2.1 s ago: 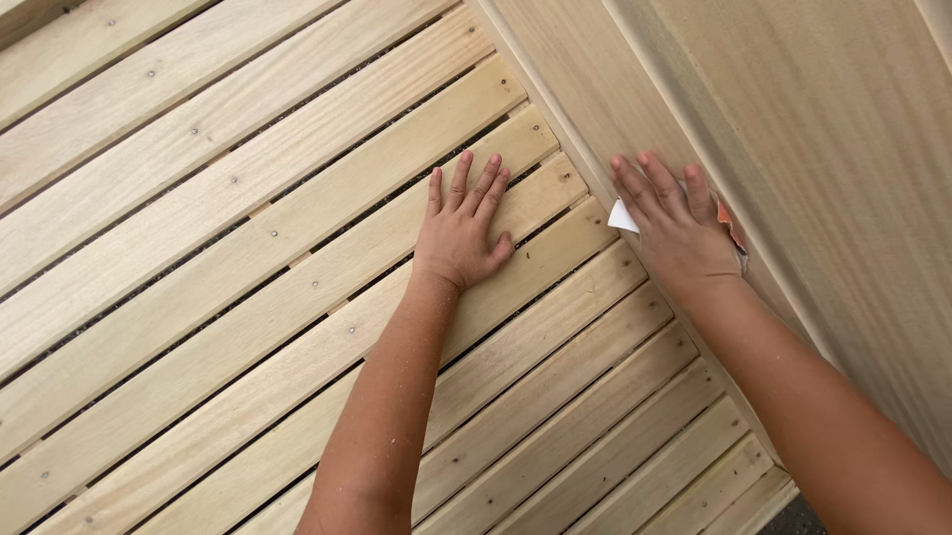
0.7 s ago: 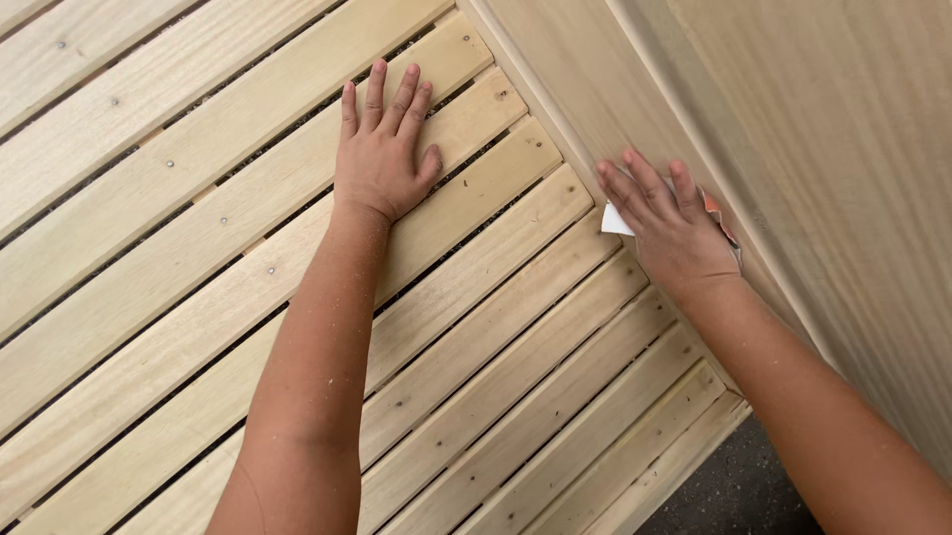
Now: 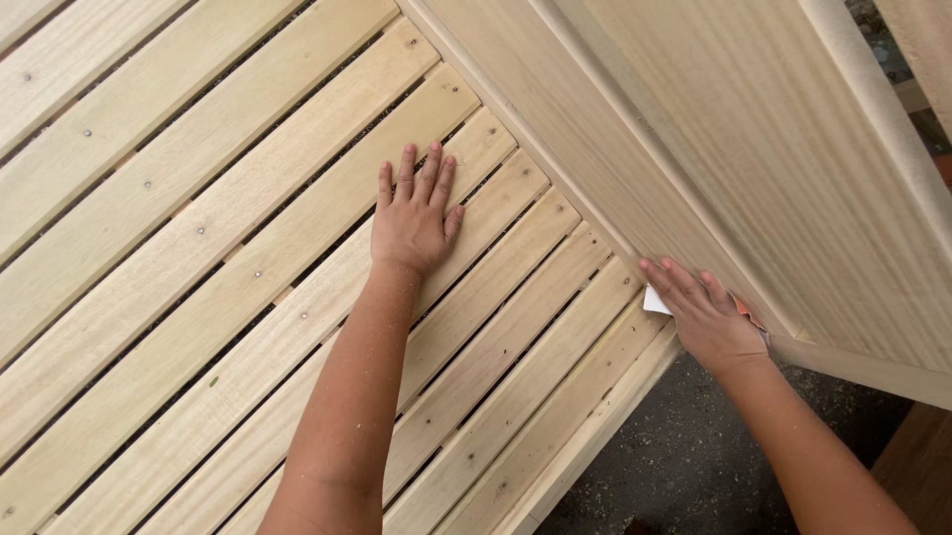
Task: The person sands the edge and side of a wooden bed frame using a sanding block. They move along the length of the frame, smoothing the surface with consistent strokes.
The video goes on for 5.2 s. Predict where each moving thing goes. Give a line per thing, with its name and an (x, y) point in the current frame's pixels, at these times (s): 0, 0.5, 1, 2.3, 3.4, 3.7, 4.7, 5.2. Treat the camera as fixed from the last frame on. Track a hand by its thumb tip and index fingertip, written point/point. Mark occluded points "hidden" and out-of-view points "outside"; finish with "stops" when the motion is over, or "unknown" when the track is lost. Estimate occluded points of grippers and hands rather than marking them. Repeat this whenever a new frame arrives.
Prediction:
white and orange sandpaper sheet: (704, 311) (679, 274) (663, 369) (615, 364) (622, 372) (604, 392) (532, 463) (555, 430)
left hand: (462, 205)/(450, 155) (509, 235)/(498, 188) (504, 237)/(497, 192) (502, 314)/(497, 265) (490, 310)/(489, 265) (492, 312)/(491, 266) (497, 310)/(493, 265) (505, 327)/(503, 283)
right hand: (681, 307)/(663, 266) (658, 271)/(627, 227) (620, 358)/(645, 328) (591, 359)/(628, 338) (616, 349)/(651, 340) (665, 385)/(638, 345) (547, 430)/(582, 418) (566, 406)/(608, 405)

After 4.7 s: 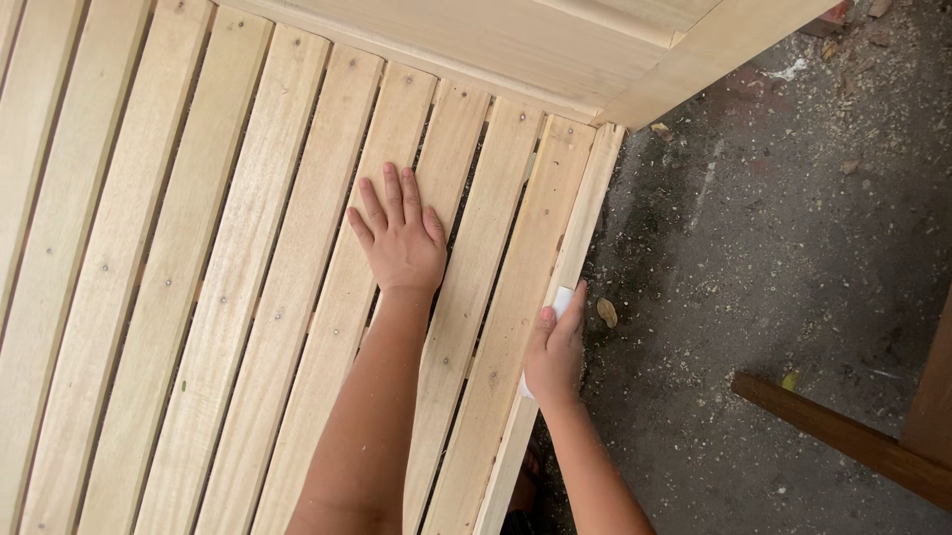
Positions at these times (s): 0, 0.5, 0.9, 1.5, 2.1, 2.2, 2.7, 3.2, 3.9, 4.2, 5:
white and orange sandpaper sheet: (549, 340) (560, 298) (589, 198) (592, 190) (595, 195) (581, 239) (574, 225) (581, 214) (576, 221) (544, 316) (586, 196)
left hand: (432, 205)/(406, 163) (450, 218)/(427, 176) stops
right hand: (548, 301)/(585, 273) (559, 269)/(609, 247) (588, 169)/(611, 169) (594, 151)/(615, 149) (596, 155)/(618, 157) (574, 206)/(621, 187) (562, 194)/(609, 158) (586, 174)/(628, 152) (557, 194)/(620, 160) (520, 286)/(574, 250) (578, 163)/(636, 141)

